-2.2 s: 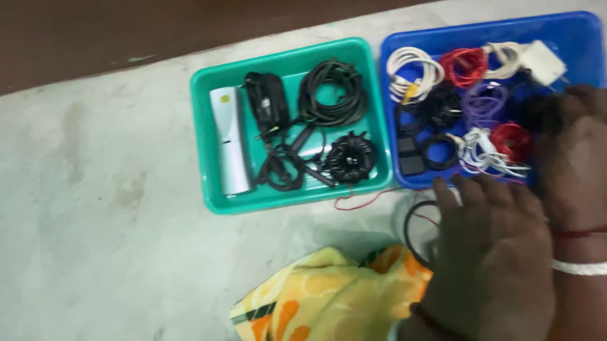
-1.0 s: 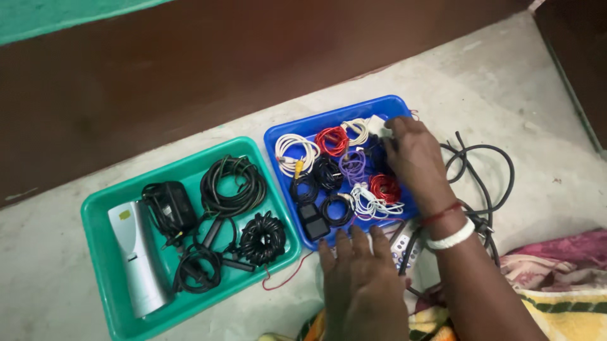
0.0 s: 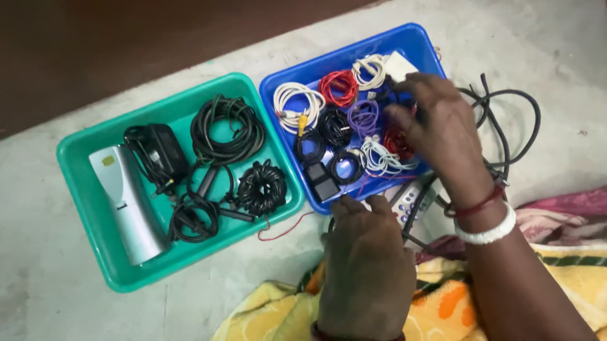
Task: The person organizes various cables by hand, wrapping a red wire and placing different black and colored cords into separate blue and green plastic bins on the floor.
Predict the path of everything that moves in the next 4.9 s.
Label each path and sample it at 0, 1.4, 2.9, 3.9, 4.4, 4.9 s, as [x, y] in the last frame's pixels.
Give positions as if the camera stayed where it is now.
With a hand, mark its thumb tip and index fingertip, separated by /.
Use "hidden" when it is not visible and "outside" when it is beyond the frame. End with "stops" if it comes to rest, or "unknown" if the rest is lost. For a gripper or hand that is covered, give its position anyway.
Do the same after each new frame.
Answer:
thin red wire: [287, 229] [287, 229] [239, 248] [355, 182] [375, 135] [353, 193]
left hand: [407, 251]/[374, 210] [400, 238]/[375, 191] [352, 234]/[324, 201] [341, 191]/[335, 194] [362, 190]/[362, 194] [344, 167]/[302, 132]
right hand: [390, 110]/[400, 83] [376, 139]/[364, 128] [251, 233]/[261, 221] [377, 169]/[373, 168] [392, 163]/[378, 151] [359, 201]/[353, 183]

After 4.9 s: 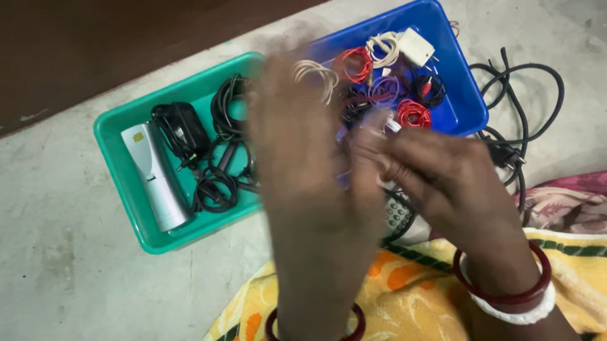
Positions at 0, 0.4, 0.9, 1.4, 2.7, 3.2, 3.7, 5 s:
thin red wire: [381, 156] [396, 137] [371, 115] [401, 146] [406, 122] [371, 118] [403, 138] [383, 102]
left hand: [376, 120]/[334, 84] [357, 124]/[347, 129] [368, 132]/[332, 154] [384, 161]/[381, 161] [413, 148]/[428, 141] [381, 128]/[379, 127] [403, 148]/[398, 155] [369, 117]/[388, 111]
right hand: [386, 170]/[379, 152] [433, 148]/[427, 129] [418, 139]/[418, 124] [429, 144]/[427, 132] [434, 123]/[427, 110] [385, 186]/[383, 168] [416, 145]/[423, 137] [426, 119]/[416, 124]

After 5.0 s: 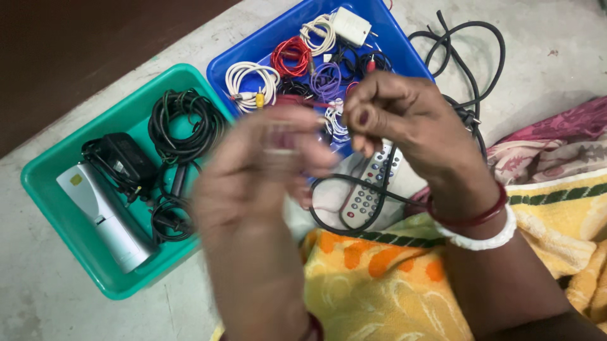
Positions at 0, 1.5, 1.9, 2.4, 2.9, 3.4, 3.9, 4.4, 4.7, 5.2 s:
thin red wire: [308, 103] [342, 139] [350, 139] [259, 113] [332, 137] [355, 145] [351, 149] [248, 109] [249, 103] [350, 150]
left hand: [284, 127]/[303, 117] [338, 153]/[346, 141] [352, 156]/[368, 145] [269, 127]/[261, 86] [316, 177]/[327, 133] [352, 159]/[370, 149] [344, 170]/[380, 162] [267, 131]/[264, 81] [256, 154]/[249, 97] [352, 168]/[360, 145]
right hand: [358, 112]/[351, 118] [358, 115]/[362, 124] [357, 107]/[357, 122] [307, 177]/[302, 159] [342, 148]/[357, 137] [363, 114]/[365, 115] [370, 110]/[365, 133] [319, 144]/[304, 149] [308, 192]/[300, 175] [361, 111]/[367, 112]

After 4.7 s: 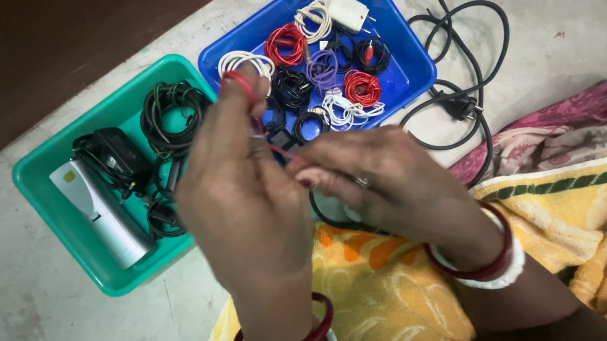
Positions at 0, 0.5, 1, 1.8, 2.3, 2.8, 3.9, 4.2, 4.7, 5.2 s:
thin red wire: [243, 89] [349, 138] [352, 129] [531, 160] [450, 86] [404, 106] [559, 257] [567, 266] [563, 235] [538, 165]
left hand: [250, 143]/[242, 82] [351, 157]/[359, 133] [342, 153]/[382, 141] [487, 215]/[531, 201] [513, 137]/[499, 54] [406, 144]/[444, 84] [550, 265]/[557, 270] [544, 279]/[547, 294] [541, 249]/[566, 259] [547, 176]/[593, 165]
right hand: [306, 182]/[298, 165] [361, 97]/[367, 99] [381, 97]/[363, 104] outside/[523, 137] [523, 155]/[482, 129] [411, 187]/[435, 178] [606, 271]/outside [600, 259]/[588, 231] [597, 218]/[555, 201] [599, 177]/[532, 156]

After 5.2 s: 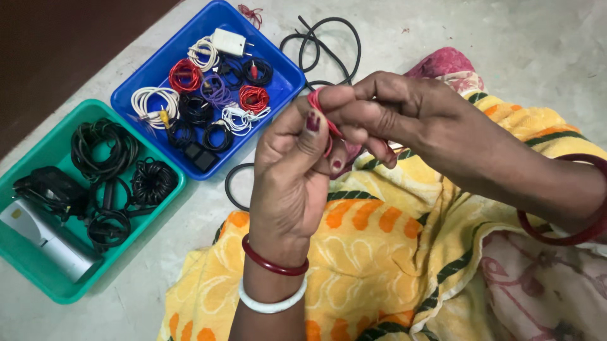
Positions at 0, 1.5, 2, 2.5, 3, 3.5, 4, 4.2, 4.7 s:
thin red wire: [322, 116] [349, 105] [357, 131] [353, 128] [356, 131] [361, 132] [357, 149] [364, 157] [369, 125]
left hand: [315, 119]/[343, 106] [331, 140]/[351, 108] [355, 136]/[367, 153] [349, 137]/[364, 156] [352, 132]/[376, 155] [359, 139]/[377, 146] [350, 142]/[379, 146] [358, 152]/[378, 155] [363, 134]/[372, 132]
right hand: [358, 114]/[335, 113] [363, 151]/[370, 136] [387, 136]/[380, 119] [371, 133]/[372, 119] [372, 134]/[378, 118] [376, 126]/[373, 117] [377, 135]/[368, 127] [379, 141]/[370, 133] [383, 117]/[372, 114]

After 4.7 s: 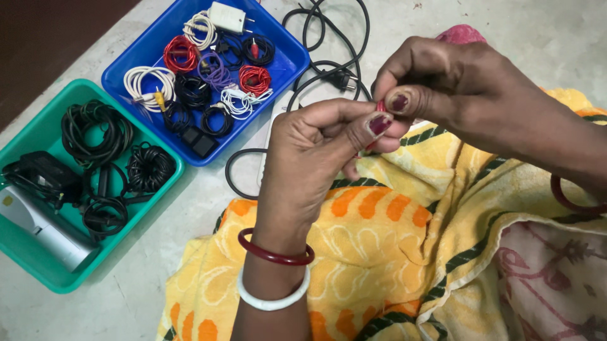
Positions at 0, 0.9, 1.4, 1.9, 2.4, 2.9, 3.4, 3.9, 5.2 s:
thin red wire: [380, 109] [385, 99] [376, 107] [378, 124] [359, 144] [380, 170] [373, 129] [366, 111] [370, 102]
left hand: [374, 120]/[383, 117] [383, 106]/[394, 103] [365, 102]/[376, 99] [370, 123]/[376, 115] [368, 141]/[364, 137] [381, 167]/[374, 166] [370, 125]/[375, 113] [367, 99]/[368, 86] [370, 115]/[374, 121]
right hand: [395, 100]/[383, 96] [396, 93]/[392, 91] [395, 93]/[388, 87] [390, 111]/[386, 96] [399, 140]/[386, 121] [413, 141]/[381, 126] [390, 108]/[389, 90] [389, 110]/[389, 99] [389, 105]/[384, 87]

